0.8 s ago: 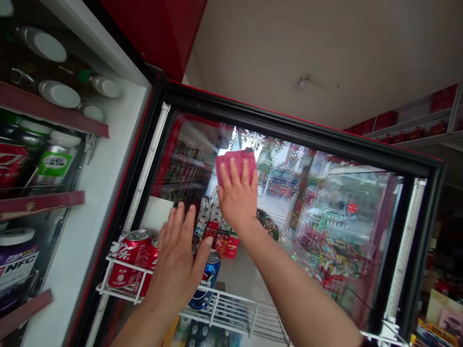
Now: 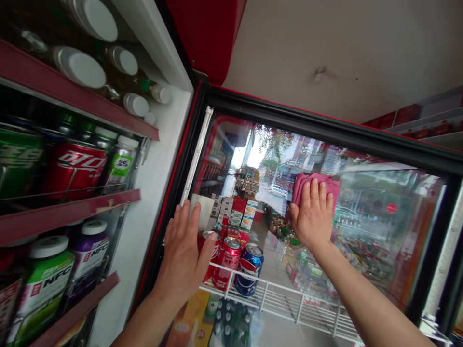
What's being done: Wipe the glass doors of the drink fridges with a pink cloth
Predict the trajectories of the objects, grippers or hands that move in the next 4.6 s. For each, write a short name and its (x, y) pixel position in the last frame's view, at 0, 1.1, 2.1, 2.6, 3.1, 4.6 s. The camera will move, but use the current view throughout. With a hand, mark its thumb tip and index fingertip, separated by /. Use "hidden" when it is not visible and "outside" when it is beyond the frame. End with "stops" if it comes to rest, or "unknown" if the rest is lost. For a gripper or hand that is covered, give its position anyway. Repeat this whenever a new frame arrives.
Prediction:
pink cloth: (316, 191) (224, 187) (206, 201) (238, 205) (307, 224) (382, 241)
left hand: (210, 235)/(198, 205) (193, 239)/(179, 208) (201, 257)/(186, 223) (249, 269)/(237, 234) (300, 273)/(292, 239) (355, 292)/(349, 255)
right hand: (291, 203)/(306, 181) (217, 213)/(206, 192) (201, 223)/(184, 216) (236, 227)/(217, 218) (305, 250)/(292, 235) (364, 260)/(364, 237)

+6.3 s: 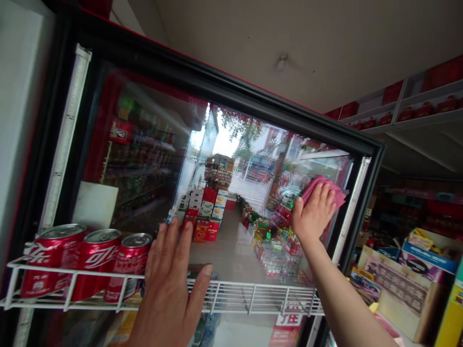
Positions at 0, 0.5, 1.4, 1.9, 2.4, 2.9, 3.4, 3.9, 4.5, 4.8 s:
pink cloth: (323, 194) (261, 167) (107, 151) (188, 191) (138, 198) (142, 201) (205, 207) (251, 222) (301, 229) (331, 203)
left hand: (201, 266)/(190, 227) (147, 264)/(129, 225) (47, 274)/outside (57, 271)/(5, 223) (14, 307)/outside (113, 297)/(85, 249) (206, 291)/(196, 248) (248, 294)/(246, 255) (288, 307)/(286, 266) (305, 310)/(301, 269)
right hand: (297, 198)/(321, 182) (234, 177)/(258, 155) (77, 180)/(76, 146) (187, 224)/(160, 210) (138, 227)/(103, 221) (138, 230)/(110, 222) (202, 238)/(185, 223) (247, 249)/(234, 234) (296, 246)/(286, 235) (315, 214)/(321, 192)

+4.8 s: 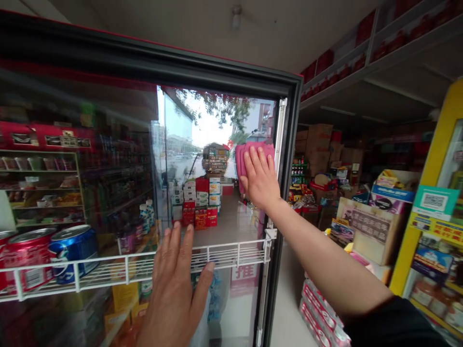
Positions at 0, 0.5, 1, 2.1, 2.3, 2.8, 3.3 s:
pink cloth: (254, 161) (254, 171) (253, 168) (253, 182) (251, 185) (281, 130) (273, 186)
right hand: (241, 176)/(243, 152) (234, 190)/(250, 162) (235, 185)/(250, 157) (243, 201)/(248, 176) (251, 202)/(244, 185) (286, 139)/(291, 117) (272, 195)/(278, 175)

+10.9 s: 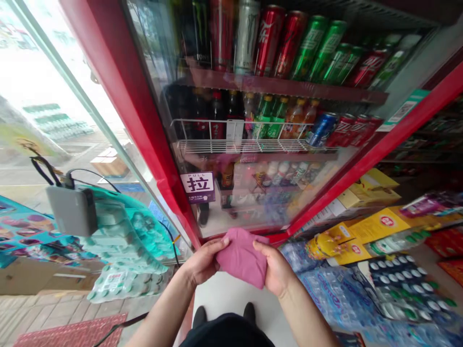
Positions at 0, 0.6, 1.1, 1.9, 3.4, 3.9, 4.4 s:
pink cloth: (242, 256) (258, 225) (264, 201) (223, 65) (175, 36) (264, 1) outside
left hand: (233, 243)/(237, 246) (256, 214)/(253, 212) (247, 201)/(241, 182) (160, 129)/(99, 62) (189, 108)/(135, 19) (185, 107)/(130, 20) (193, 94)/outside
right hand: (251, 243)/(241, 240) (276, 213)/(264, 207) (276, 181)/(262, 173) (203, 103)/(199, 47) (161, 79)/(142, 26) (230, 53)/outside (142, 21)/outside

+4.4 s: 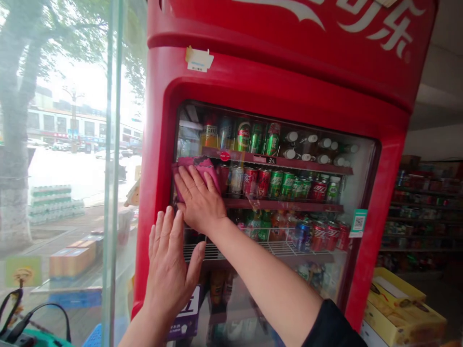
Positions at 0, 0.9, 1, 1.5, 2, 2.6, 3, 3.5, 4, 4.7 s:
pink cloth: (195, 177) (212, 182) (238, 181) (307, 185) (205, 185) (264, 172) (197, 150) (279, 154) (211, 134) (205, 136)
left hand: (200, 243)/(181, 212) (221, 235)/(207, 203) (232, 234)/(220, 203) (238, 237)/(228, 209) (217, 238)/(201, 208) (206, 229)/(192, 197) (200, 213)/(182, 178) (194, 207)/(175, 170) (194, 206)/(176, 168) (221, 194)/(206, 157)
right hand: (180, 199)/(176, 174) (202, 202)/(198, 179) (225, 199)/(226, 175) (284, 195)/(304, 177) (189, 206)/(186, 182) (239, 186)/(251, 162) (175, 173)/(174, 146) (257, 161)/(269, 144) (196, 155)/(196, 129) (189, 158)/(184, 134)

